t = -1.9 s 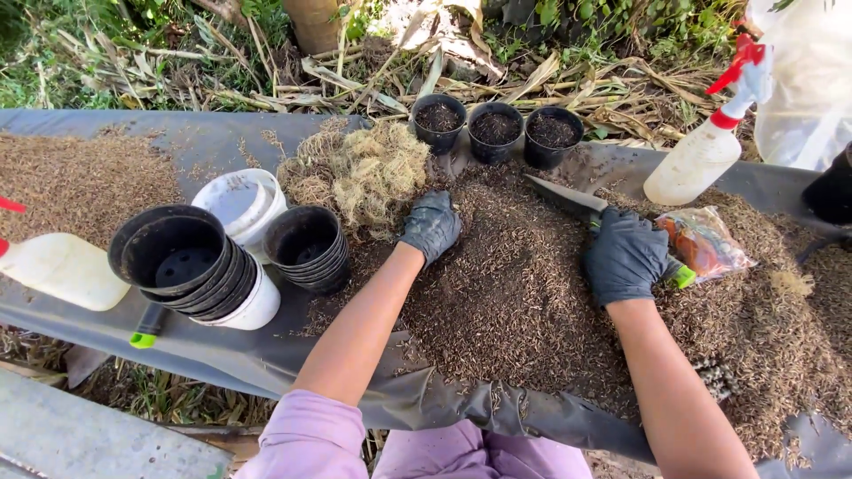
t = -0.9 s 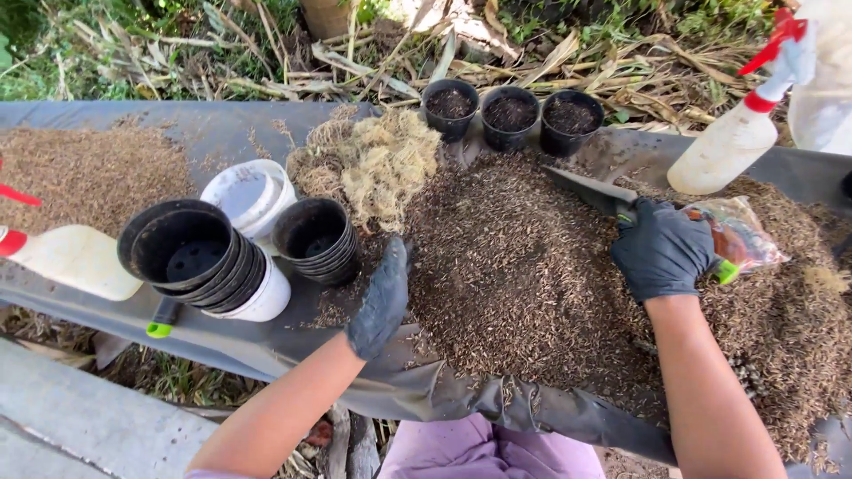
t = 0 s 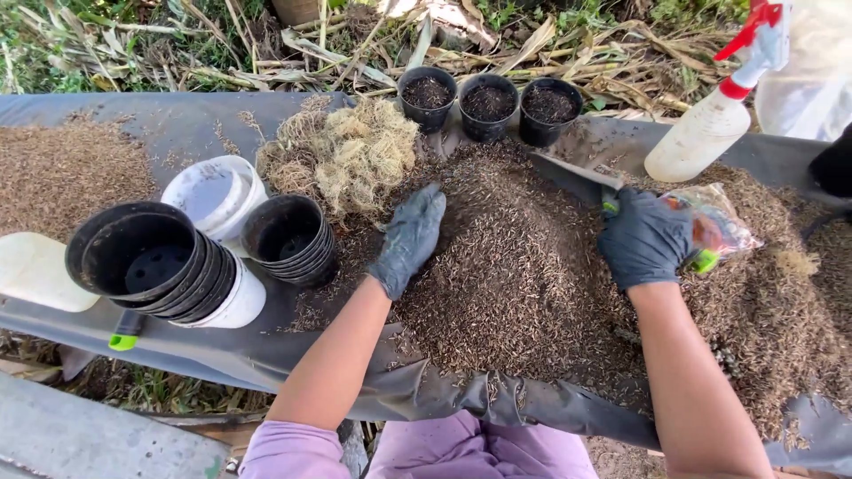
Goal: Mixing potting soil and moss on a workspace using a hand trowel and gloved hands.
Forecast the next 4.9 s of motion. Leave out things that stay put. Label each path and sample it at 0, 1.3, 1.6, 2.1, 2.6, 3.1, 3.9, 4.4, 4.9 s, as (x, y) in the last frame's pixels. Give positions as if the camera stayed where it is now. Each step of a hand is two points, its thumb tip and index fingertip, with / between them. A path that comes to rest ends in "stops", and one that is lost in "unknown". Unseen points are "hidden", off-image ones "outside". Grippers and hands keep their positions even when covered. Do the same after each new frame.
hand trowel with green and black handle: (603, 193) (581, 176) (626, 292) (565, 339) (600, 237) (607, 286) (598, 236) (599, 173) (562, 189)
left hand: (443, 192)/(442, 180) (406, 186)/(427, 163) (440, 202)/(462, 188) (418, 185)/(461, 186) (433, 183)/(452, 175) (443, 203)/(453, 177) (452, 215)/(454, 188) (441, 203)/(435, 176) (438, 207)/(439, 173)
right hand: (613, 204)/(621, 209) (584, 186)/(586, 176) (631, 308)/(646, 305) (595, 366)/(586, 328) (597, 273)/(608, 253) (584, 322)/(600, 291) (583, 267)/(603, 255) (596, 200)/(612, 176) (566, 215)/(572, 200)

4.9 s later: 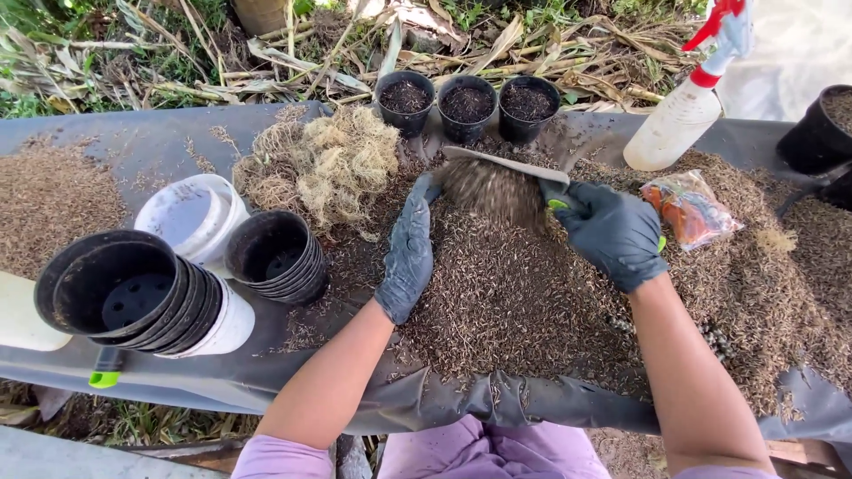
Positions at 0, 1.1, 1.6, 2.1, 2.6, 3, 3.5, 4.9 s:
hand trowel with green and black handle: (551, 185) (548, 201) (614, 279) (509, 366) (601, 250) (668, 345) (599, 321) (629, 337)
left hand: (430, 212)/(428, 178) (412, 196)/(397, 161) (413, 194)/(443, 185) (378, 190)/(426, 175) (409, 192)/(440, 181) (442, 278)/(409, 233) (475, 313)/(417, 266) (415, 255)/(395, 221)
right hand: (558, 211)/(561, 196) (577, 213)/(559, 192) (619, 300)/(622, 278) (524, 380)/(517, 353) (607, 275)/(612, 272) (657, 398)/(657, 370) (579, 362)/(569, 361) (642, 367)/(645, 330)

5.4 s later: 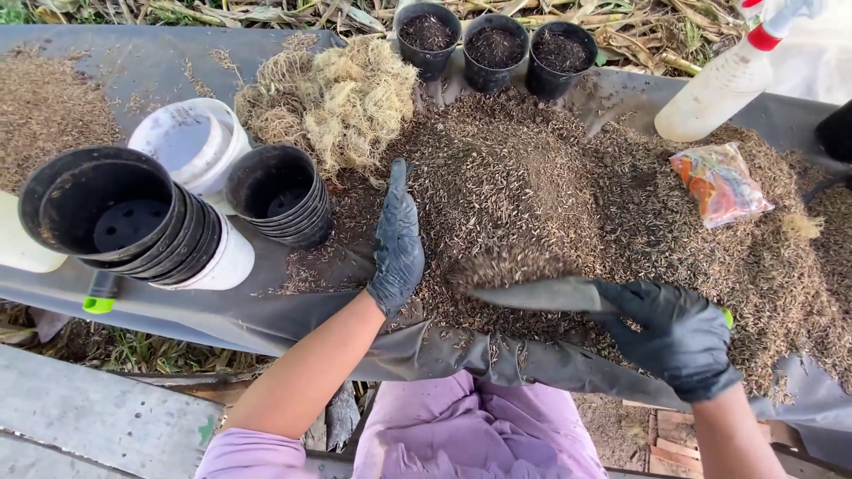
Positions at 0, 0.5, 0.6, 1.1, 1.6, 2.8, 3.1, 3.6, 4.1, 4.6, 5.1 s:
hand trowel with green and black handle: (584, 297) (578, 176) (544, 181) (593, 231) (605, 161) (624, 156) (616, 162) (612, 164) (588, 169) (558, 100) (577, 122)
left hand: (404, 200)/(397, 164) (418, 200)/(420, 157) (430, 203)/(424, 167) (428, 202)/(415, 165) (467, 161)/(468, 128) (419, 144)/(428, 138) (407, 168)/(411, 158) (441, 188)/(444, 159) (476, 158)/(471, 144) (430, 129)/(431, 111) (443, 125)/(429, 111)
right hand: (601, 299)/(603, 285) (589, 206)/(597, 160) (573, 216)/(571, 174) (643, 235)/(617, 218) (632, 194)/(620, 172) (642, 174)/(633, 154) (632, 179)/(629, 160) (623, 190)/(623, 170) (593, 201)/(600, 189) (568, 117)/(568, 109) (590, 145)/(586, 133)

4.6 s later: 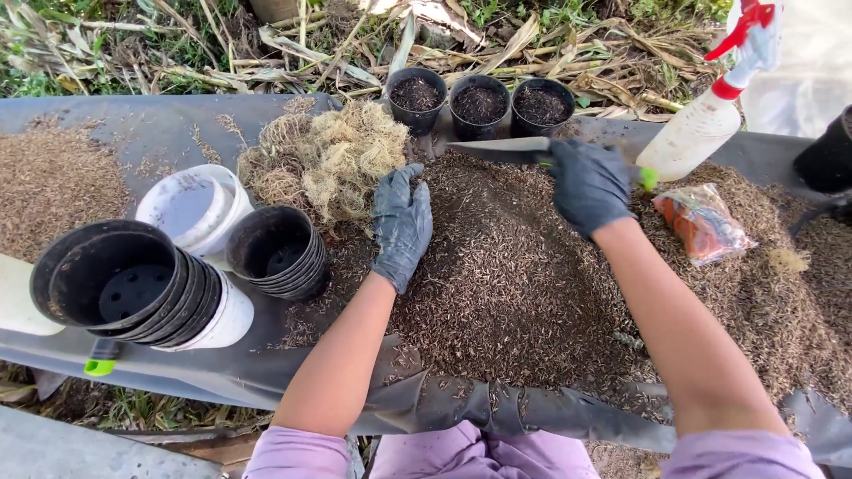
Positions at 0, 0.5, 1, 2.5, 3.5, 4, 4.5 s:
hand trowel with green and black handle: (542, 152) (560, 173) (596, 199) (503, 350) (646, 291) (676, 369) (613, 276)
left hand: (422, 183)/(423, 167) (434, 180)/(421, 167) (450, 198)/(440, 186) (408, 169)/(426, 168) (486, 275)/(486, 228) (471, 370)/(488, 318) (440, 295)/(441, 278)
right hand: (552, 167)/(552, 159) (575, 194)/(571, 182) (600, 216)/(612, 210) (511, 360)/(537, 340) (639, 325)/(653, 283) (714, 388)/(668, 346) (628, 287)/(609, 264)

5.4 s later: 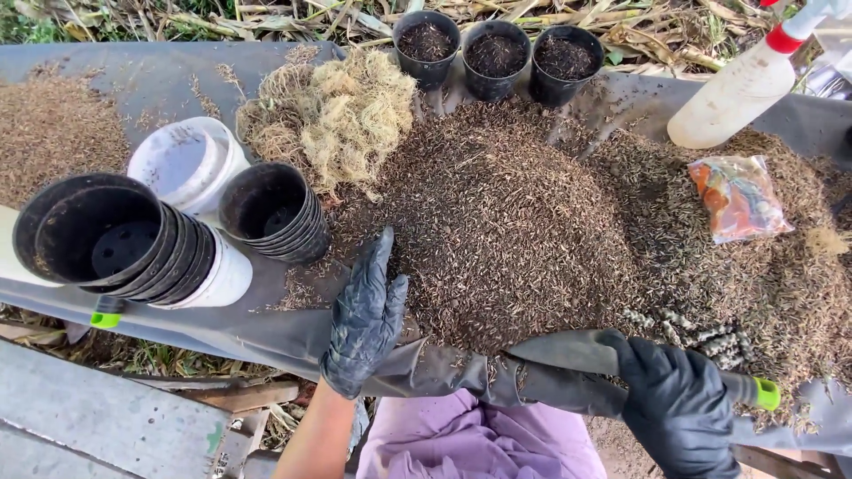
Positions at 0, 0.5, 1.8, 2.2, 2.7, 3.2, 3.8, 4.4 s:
hand trowel with green and black handle: (616, 355) (597, 241) (626, 243) (637, 156) (590, 168) (634, 152) (584, 136) (633, 131)
left hand: (411, 273)/(395, 226) (399, 279)/(384, 231) (465, 239)/(417, 187) (453, 159)/(445, 128) (458, 159)/(459, 133) (437, 111)/(429, 117) (479, 118)/(486, 101) (423, 154)/(444, 126)
right hand: (644, 377)/(623, 348) (615, 248)/(606, 250) (625, 273)/(642, 255) (633, 182)/(653, 174) (593, 195)/(597, 187) (637, 165)/(648, 157) (584, 157)/(595, 148) (635, 139)/(642, 159)

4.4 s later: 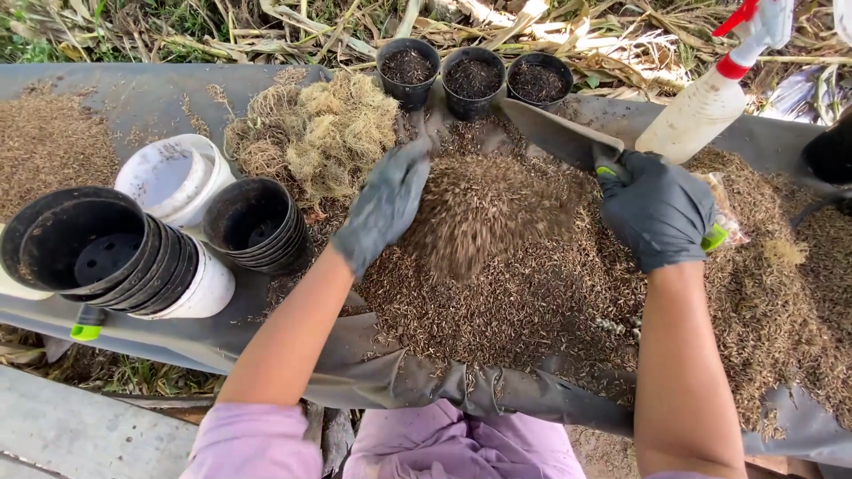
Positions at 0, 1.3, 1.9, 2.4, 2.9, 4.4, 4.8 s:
hand trowel with green and black handle: (603, 157) (572, 187) stops
left hand: (407, 177)/(426, 151) (399, 200)/(397, 174) (460, 161)/(473, 158) (413, 166)/(421, 158) (453, 161)/(457, 154) (409, 195)/(409, 175) (442, 193)/(429, 180)
right hand: (605, 164)/(613, 183) (581, 210)/(588, 229) (569, 214)/(577, 212) stops

